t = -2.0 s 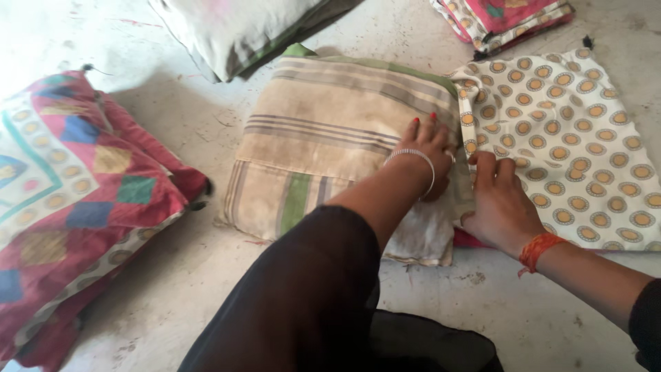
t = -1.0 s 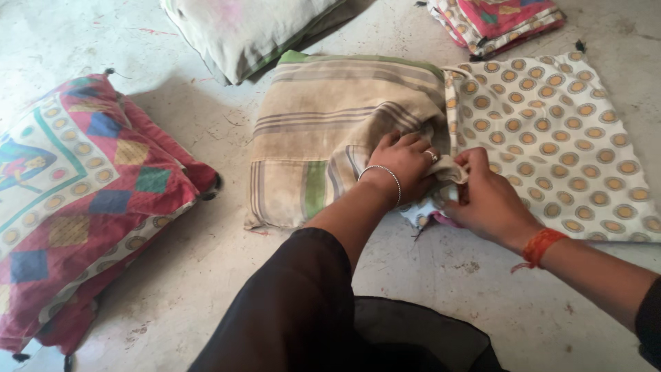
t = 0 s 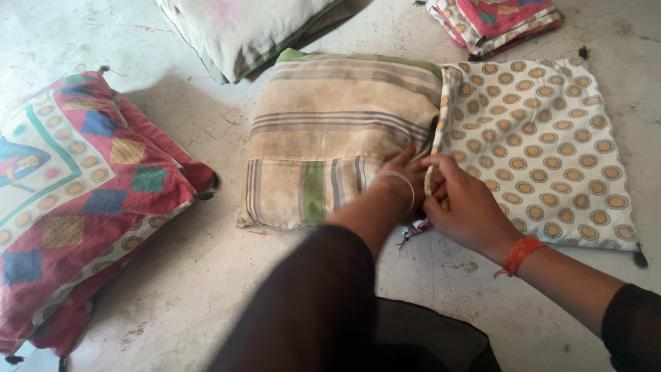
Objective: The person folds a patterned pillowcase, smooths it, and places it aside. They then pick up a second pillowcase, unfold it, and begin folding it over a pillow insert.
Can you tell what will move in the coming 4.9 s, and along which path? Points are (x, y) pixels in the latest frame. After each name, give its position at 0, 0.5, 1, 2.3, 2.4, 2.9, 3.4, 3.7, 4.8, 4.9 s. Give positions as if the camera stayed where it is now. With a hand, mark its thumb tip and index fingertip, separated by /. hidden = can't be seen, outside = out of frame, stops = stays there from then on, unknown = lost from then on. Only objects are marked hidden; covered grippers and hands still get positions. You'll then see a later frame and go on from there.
beige and green striped pillow insert: (343, 141) (349, 138) (351, 132) (352, 120) (351, 120) (354, 120) (355, 126) (351, 127) stops
pink patterned pillowcase with dotted white back: (529, 153) (523, 150) (528, 151) (527, 141) (526, 143) (525, 138) (517, 137) (504, 127) (509, 136) (511, 140)
left hand: (419, 217)/(426, 199) (406, 191)/(418, 163) (412, 177)/(422, 150) (424, 74)/(411, 86) (425, 67)/(414, 76) (424, 61)/(419, 51) (427, 75)/(426, 48) (414, 72)/(403, 52) (407, 105)/(420, 90) (399, 119)/(416, 103)
right hand: (427, 202)/(422, 166) (412, 187)/(417, 158) (444, 152)/(437, 145) (463, 54)/(461, 60) (457, 59)/(462, 56) (455, 50)/(455, 50) (426, 37)/(435, 41) (405, 45)/(407, 48) (448, 146)/(456, 98) (449, 155)/(456, 107)

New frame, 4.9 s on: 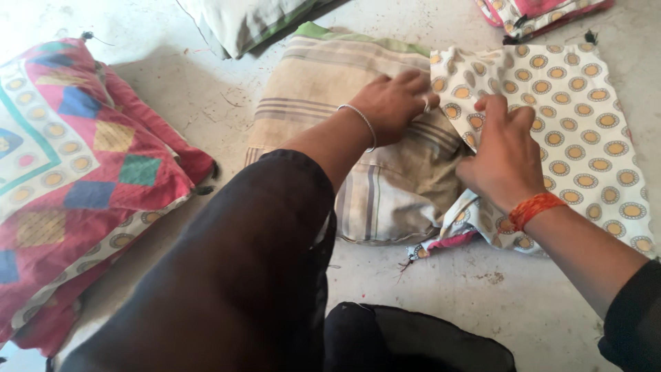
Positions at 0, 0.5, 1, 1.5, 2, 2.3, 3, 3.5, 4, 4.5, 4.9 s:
beige and green striped pillow insert: (356, 126) (349, 126) (345, 135) (343, 137) (343, 138) (340, 144) (341, 136) (340, 131) (344, 137) (336, 137) (340, 133)
pink patterned pillowcase with dotted white back: (545, 150) (529, 159) (527, 164) (527, 172) (522, 176) (521, 179) (515, 175) (522, 158) (525, 163) (505, 166) (518, 165)
left hand: (415, 116)/(435, 97) (409, 175)/(416, 115) (403, 230)/(413, 141) (415, 213)/(426, 171) (403, 193)/(420, 151) (375, 245)/(419, 181) (358, 232)/(395, 164) (360, 240)/(389, 156) (362, 245)/(400, 162) (357, 244)/(394, 163) (384, 188)/(387, 136)
right hand: (469, 161)/(484, 107) (418, 168)/(423, 138) (419, 231)/(442, 210) (420, 243)/(428, 233) (403, 238)/(406, 234) (410, 240)/(407, 237) (409, 219)/(415, 209) (399, 211)/(411, 201) (430, 201)/(429, 203) (394, 210)/(391, 206) (429, 147)/(431, 135)

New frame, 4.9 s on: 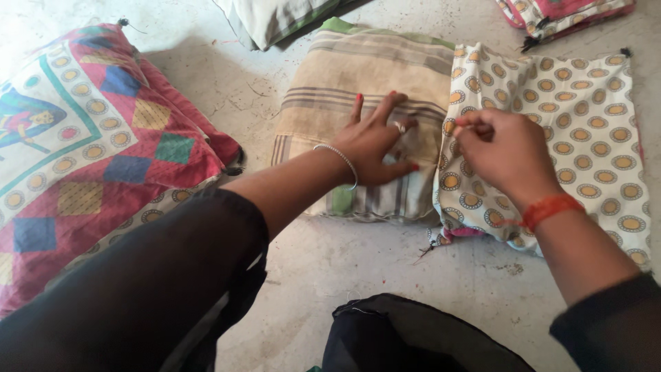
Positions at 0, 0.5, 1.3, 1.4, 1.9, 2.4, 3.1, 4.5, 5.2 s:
beige and green striped pillow insert: (372, 120) (371, 122) (371, 117) (371, 114) (373, 115) (368, 114) (372, 128) (340, 10) (353, 94)
pink patterned pillowcase with dotted white back: (547, 153) (546, 144) (543, 147) (537, 144) (533, 135) (537, 145) (543, 161) (469, 74) (464, 42)
left hand: (412, 173)/(417, 125) (421, 136)/(415, 84) (433, 81)/(432, 49) (432, 76)/(431, 43) (432, 81)/(436, 49) (432, 80)/(433, 49) (441, 173)/(463, 135) (369, 106)/(387, 67) (403, 127)/(402, 107)
right hand: (459, 134)/(460, 125) (445, 108)/(455, 101) (441, 67)/(469, 59) (444, 62)/(467, 53) (444, 39)/(444, 37) (452, 62)/(450, 42) (456, 95)/(477, 68) unknown

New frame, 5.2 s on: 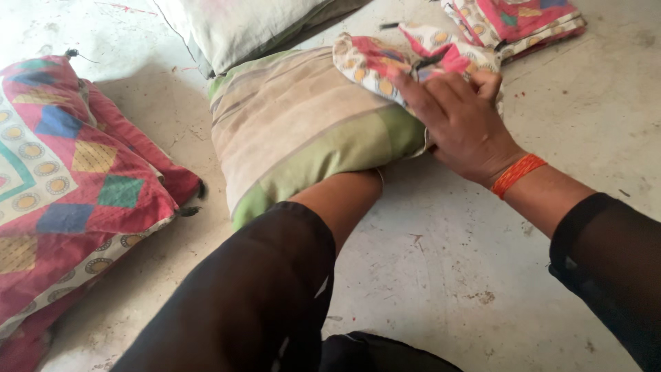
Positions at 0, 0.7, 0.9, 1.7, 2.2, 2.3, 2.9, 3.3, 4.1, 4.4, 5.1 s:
beige and green striped pillow insert: (315, 122) (326, 141) (320, 140) (311, 138) (318, 151) (316, 147) (319, 151) (311, 153) (316, 153) (321, 151) (322, 149)
pink patterned pillowcase with dotted white back: (423, 67) (436, 103) (431, 101) (414, 118) (437, 115) (435, 114) (445, 110) (433, 124) (427, 125) (434, 132) (422, 128)
left hand: (372, 150)/(371, 129) (414, 118)/(414, 109) (405, 133)/(402, 89) (381, 172)/(391, 123) (393, 158)/(349, 105) (393, 149)/(340, 112) (358, 134)/(358, 116) (356, 119)/(341, 122) (373, 125)/(340, 105) (380, 136)/(338, 110) (324, 87)/(312, 79)
right hand: (422, 119)/(399, 75) (448, 196)/(426, 150) (454, 202)/(418, 151) (479, 157)/(457, 142) (410, 193)/(438, 143) (407, 185)/(436, 141) (431, 140)/(437, 134) (393, 174)/(381, 162) (405, 181)/(409, 181) (389, 118)/(389, 114) (365, 79)/(375, 65)

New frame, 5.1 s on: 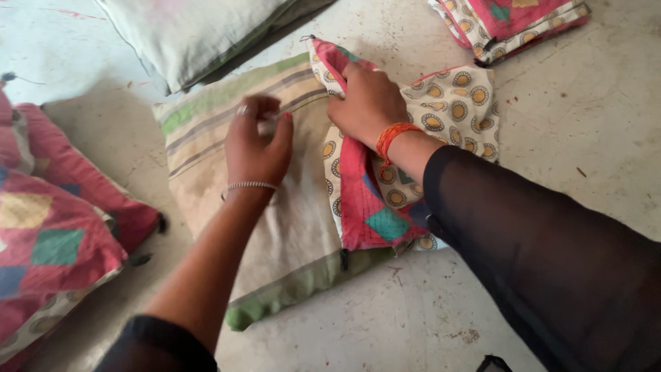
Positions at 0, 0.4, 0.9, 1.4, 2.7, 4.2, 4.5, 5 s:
beige and green striped pillow insert: (289, 186) (290, 179) (288, 179) (290, 194) (292, 190) (296, 215) (292, 209) (288, 217)
pink patterned pillowcase with dotted white back: (405, 155) (402, 151) (394, 149) (389, 148) (392, 153) (386, 148) (399, 157) (392, 170)
left hand: (287, 116)/(273, 105) (313, 121)/(292, 83) (314, 128)/(300, 89) (304, 126)/(299, 103) (314, 117)/(299, 81) (273, 134)/(286, 78) (304, 155)/(281, 122) (323, 175)/(344, 190)
right hand: (336, 101)/(349, 82) (331, 72)/(345, 55) (310, 53)/(315, 43) (297, 75)/(292, 60) (308, 67)/(294, 48) (336, 196)/(333, 174) (355, 201)/(353, 182) (372, 244)/(373, 237)

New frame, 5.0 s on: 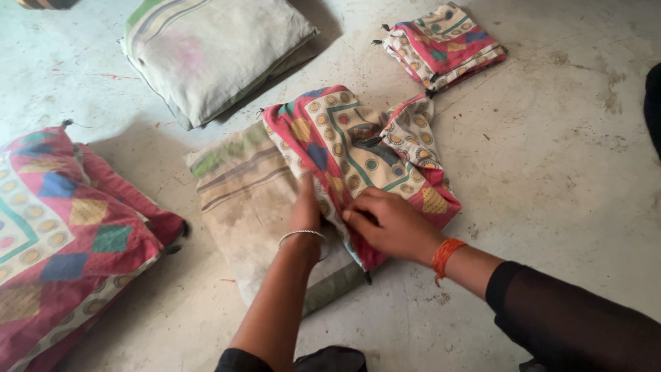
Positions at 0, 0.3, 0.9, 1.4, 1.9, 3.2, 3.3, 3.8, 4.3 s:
beige and green striped pillow insert: (284, 212) (282, 212) (284, 215) (274, 200) (274, 187) (265, 177) stops
pink patterned pillowcase with dotted white back: (362, 165) (355, 165) (365, 166) (390, 159) (390, 154) (399, 139) (399, 138) (402, 142) (400, 135)
left hand: (311, 175)/(328, 190) (349, 190)/(339, 192) (359, 201)/(327, 201) (348, 193)/(316, 187) (345, 188)/(317, 192) (342, 184)/(314, 174) stops
right hand: (347, 215)/(349, 213) (385, 168)/(384, 168) (414, 159)/(412, 149) (516, 181)/(525, 174) (454, 129)/(452, 108) (435, 77)/(446, 77) (441, 69)/(447, 68) (432, 107)/(446, 109) (436, 99)/(446, 100)

